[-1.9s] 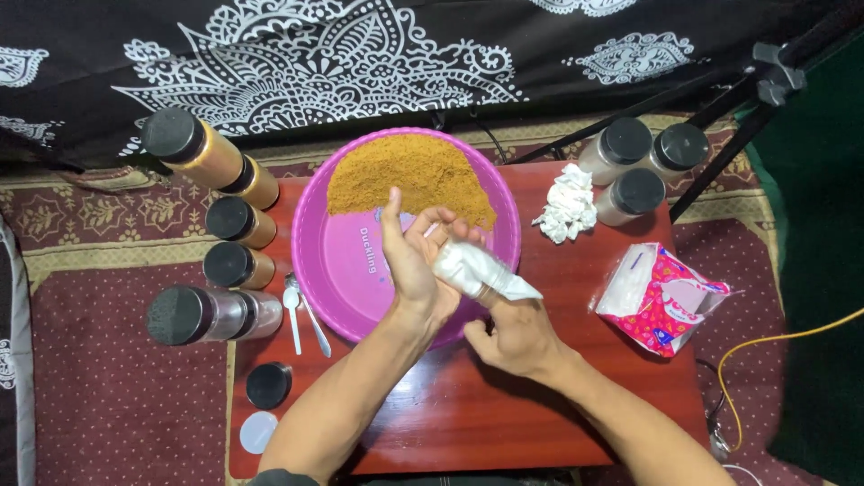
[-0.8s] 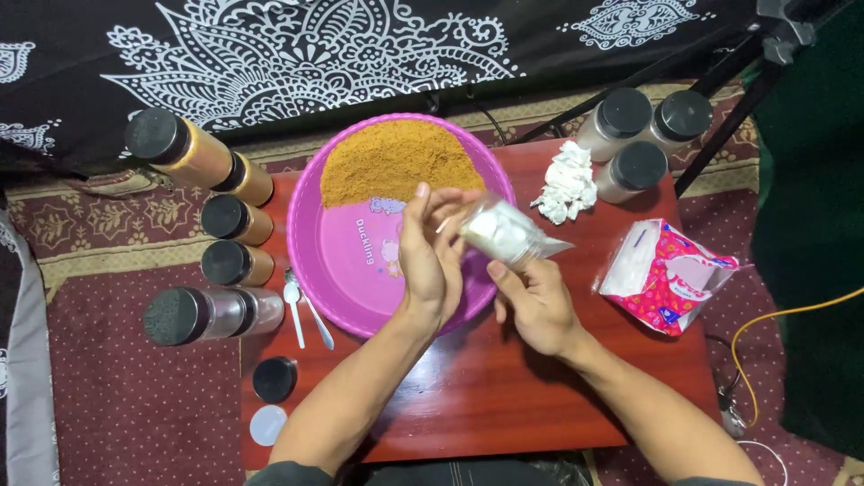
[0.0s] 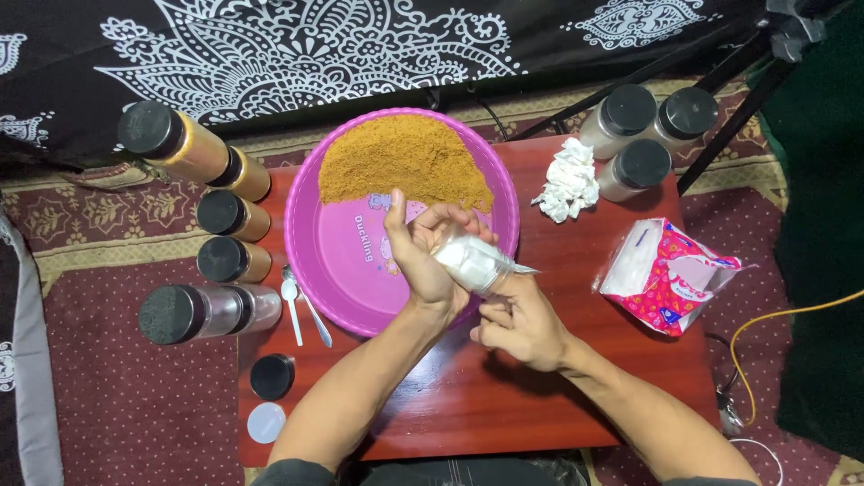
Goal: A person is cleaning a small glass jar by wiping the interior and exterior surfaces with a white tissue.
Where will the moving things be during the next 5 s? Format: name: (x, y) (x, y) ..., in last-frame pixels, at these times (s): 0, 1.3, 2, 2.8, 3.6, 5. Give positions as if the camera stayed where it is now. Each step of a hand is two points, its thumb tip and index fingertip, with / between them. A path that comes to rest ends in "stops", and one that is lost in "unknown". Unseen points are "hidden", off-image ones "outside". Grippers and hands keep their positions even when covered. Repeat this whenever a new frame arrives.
small clear glass jar: (473, 263) (510, 261) (520, 247) (529, 215) (491, 241) (482, 246)
white tissue: (473, 263) (520, 259) (526, 246) (533, 217) (506, 245) (472, 245)
left hand: (389, 200)/(461, 220) (427, 203)/(495, 202) (475, 211)/(506, 204) (437, 184)/(432, 184) (484, 204)/(481, 200) (476, 200)/(478, 212)
right hand: (475, 331)/(453, 297) (497, 297)/(489, 287) (518, 281)/(502, 268) (516, 239)/(510, 247) (477, 273)/(492, 263) (466, 292)/(466, 255)

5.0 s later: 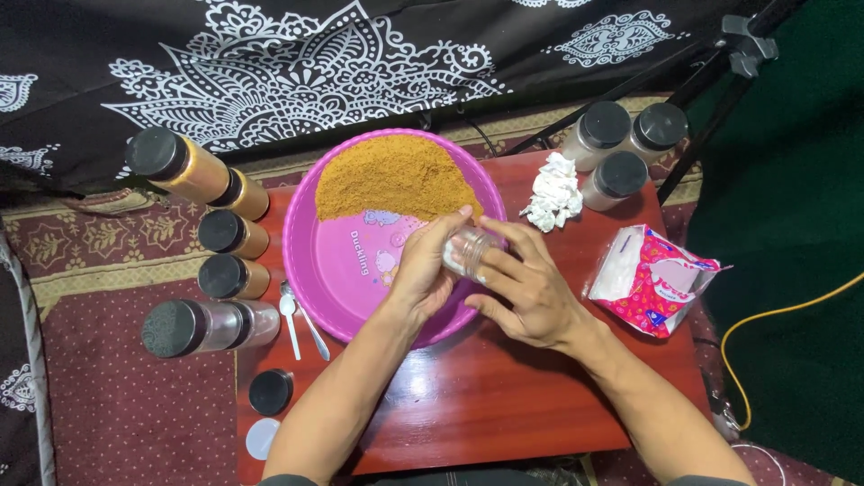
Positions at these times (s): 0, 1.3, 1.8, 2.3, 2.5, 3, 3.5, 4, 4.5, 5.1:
small clear glass jar: (473, 254) (468, 286) (485, 247) (463, 269) (467, 278) (488, 259) (464, 263) (464, 278) (501, 243) (468, 269)
white tissue: (462, 252) (456, 291) (466, 246) (445, 271) (455, 284) (487, 266) (442, 261) (458, 286) (478, 245) (450, 274)
left hand: (464, 210)/(467, 222) (375, 263)/(475, 255) (421, 191)/(476, 197) (375, 206)/(451, 234) (369, 221)/(455, 246) (453, 203)/(487, 200) (399, 187)/(453, 220) (392, 219)/(462, 255) (426, 203)/(470, 193) (373, 205)/(438, 217)
right hand: (457, 299)/(456, 262) (468, 328)/(447, 300) (476, 274)/(477, 271) (470, 332)/(437, 281) (469, 349)/(450, 323) (489, 285)/(472, 290) (467, 306)/(437, 257) (497, 339)/(465, 296) (486, 279)/(472, 263) (488, 343)/(453, 276)

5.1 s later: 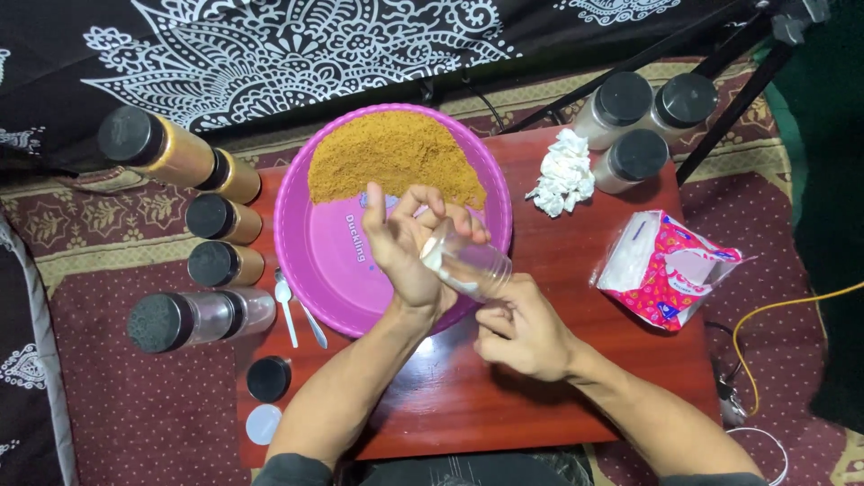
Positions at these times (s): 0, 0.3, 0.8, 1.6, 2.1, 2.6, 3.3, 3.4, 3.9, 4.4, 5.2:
small clear glass jar: (467, 265) (463, 281) (492, 244) (441, 279) (469, 235) (435, 255) (483, 256) (490, 235) (457, 251) (484, 267) (462, 266)
white tissue: (448, 269) (460, 289) (469, 241) (462, 291) (476, 252) (449, 276) (508, 271) (520, 261) (460, 269) (498, 276) (465, 284)
left hand: (363, 196)/(435, 208) (346, 225)/(424, 231) (406, 182)/(458, 194) (336, 203)/(401, 223) (383, 188)/(455, 178) (363, 192)/(422, 206) (453, 203)/(474, 208) (454, 189)/(472, 194) (447, 198)/(445, 201) (481, 252)/(468, 218) (452, 215)/(451, 211)
right hand: (488, 342)/(451, 271) (530, 348)/(472, 287) (481, 280)/(464, 282) (510, 349)/(462, 290) (490, 271)/(478, 258) (467, 352)/(446, 284) (494, 288)/(489, 275) (494, 271)/(494, 264) (479, 303)/(464, 292) (504, 298)/(483, 274) (464, 326)/(453, 306)

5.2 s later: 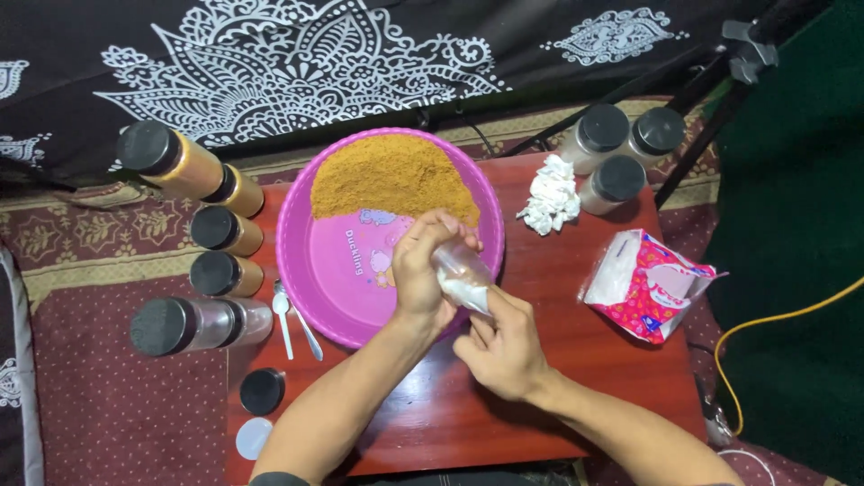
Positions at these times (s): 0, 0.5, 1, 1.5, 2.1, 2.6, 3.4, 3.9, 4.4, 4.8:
small clear glass jar: (462, 274) (474, 292) (465, 281) (470, 276) (465, 294) (511, 247) (467, 308) (501, 242) (473, 280) (465, 298)
white tissue: (464, 292) (484, 301) (463, 298) (467, 283) (459, 300) (490, 246) (461, 313) (510, 260) (457, 290) (467, 302)
left hand: (453, 227)/(452, 223) (467, 264)/(465, 248) (453, 252)/(456, 244) (461, 235)/(461, 233) (471, 288)/(464, 267) (505, 267)/(487, 196) (420, 245)/(454, 279) (496, 244)/(481, 191) (451, 211)/(463, 229) (445, 264)/(458, 264)
right hand: (463, 331)/(454, 312) (517, 348)/(473, 297) (440, 375)/(449, 329) (478, 304)/(466, 292) (493, 404)/(455, 319) (500, 274)/(487, 253) (473, 382)/(454, 344) (495, 282)/(485, 284) (469, 332)/(446, 286) (520, 372)/(462, 319)

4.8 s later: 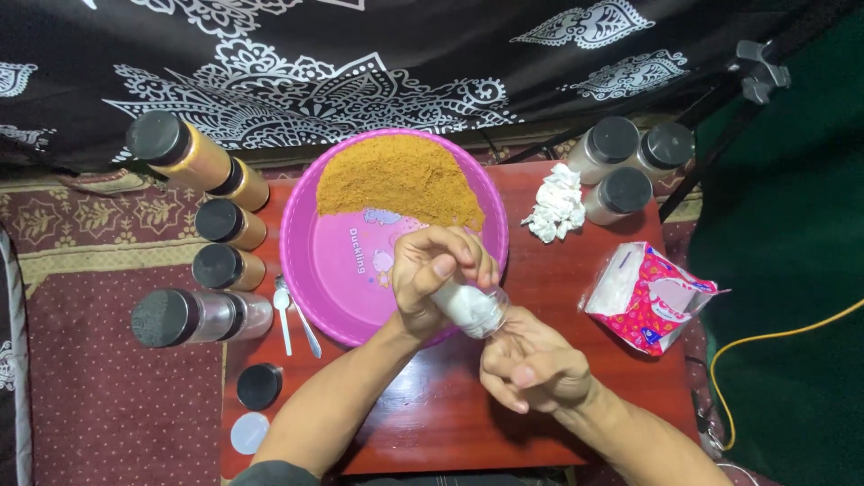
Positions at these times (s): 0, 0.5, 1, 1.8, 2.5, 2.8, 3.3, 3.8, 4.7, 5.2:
small clear glass jar: (470, 301) (501, 254) (465, 280) (466, 307) (453, 290) (455, 301) (458, 311) (463, 321) (456, 293) (443, 314)
white tissue: (470, 305) (495, 274) (449, 285) (451, 310) (436, 289) (445, 305) (460, 310) (453, 320) (433, 284) (447, 315)
left hand: (452, 266)/(464, 266) (485, 238)/(489, 205) (444, 207)/(450, 235) (427, 227)/(443, 264) (410, 220)/(422, 247) (406, 229)/(428, 258) (401, 260)/(425, 272) (422, 270)/(428, 281) (408, 220)/(423, 247) (392, 255)/(406, 254)
right hand: (520, 378)/(464, 322) (480, 294)/(464, 313) (476, 346)/(442, 282) (471, 363)/(450, 338) (459, 350)/(427, 290) (465, 394)/(436, 314) (523, 368)/(472, 312) (441, 416)/(432, 353) (459, 340)/(430, 295) (498, 378)/(454, 320)

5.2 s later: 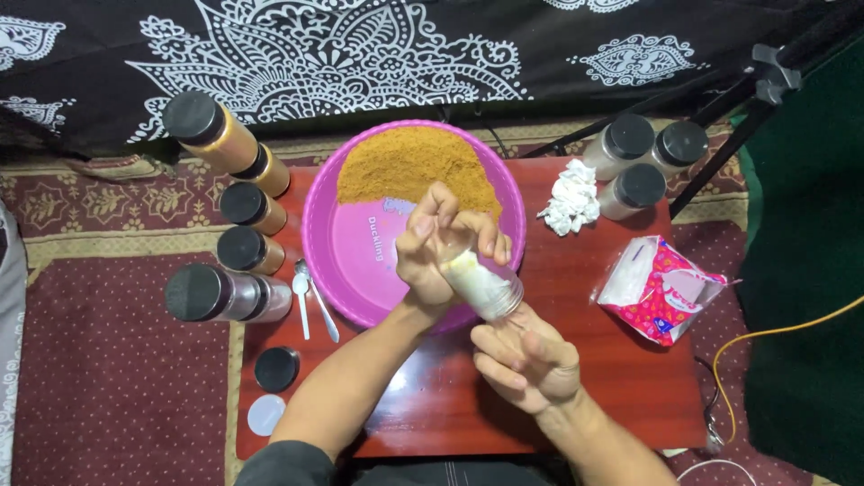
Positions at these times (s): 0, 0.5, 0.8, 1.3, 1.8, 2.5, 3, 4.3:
small clear glass jar: (479, 281) (476, 270) (477, 273) (471, 283) (471, 259) (479, 247) (476, 248) (483, 268)
white tissue: (479, 285) (472, 269) (466, 271) (449, 277) (533, 307) (494, 262) (467, 246) (454, 271)
left hand: (431, 222)/(443, 222) (443, 218)/(448, 219) (451, 214)/(449, 221) (448, 201)/(452, 212) (455, 194)/(458, 209) (448, 187)/(449, 210) (447, 192)/(446, 210) (370, 223)/(446, 210)
right hand: (531, 344)/(485, 291) (512, 364)/(459, 273) (431, 371)/(434, 284) (465, 328)/(448, 284) (540, 331)/(519, 300) (506, 274)/(500, 271) (515, 277)/(487, 261) (484, 367)/(448, 273)

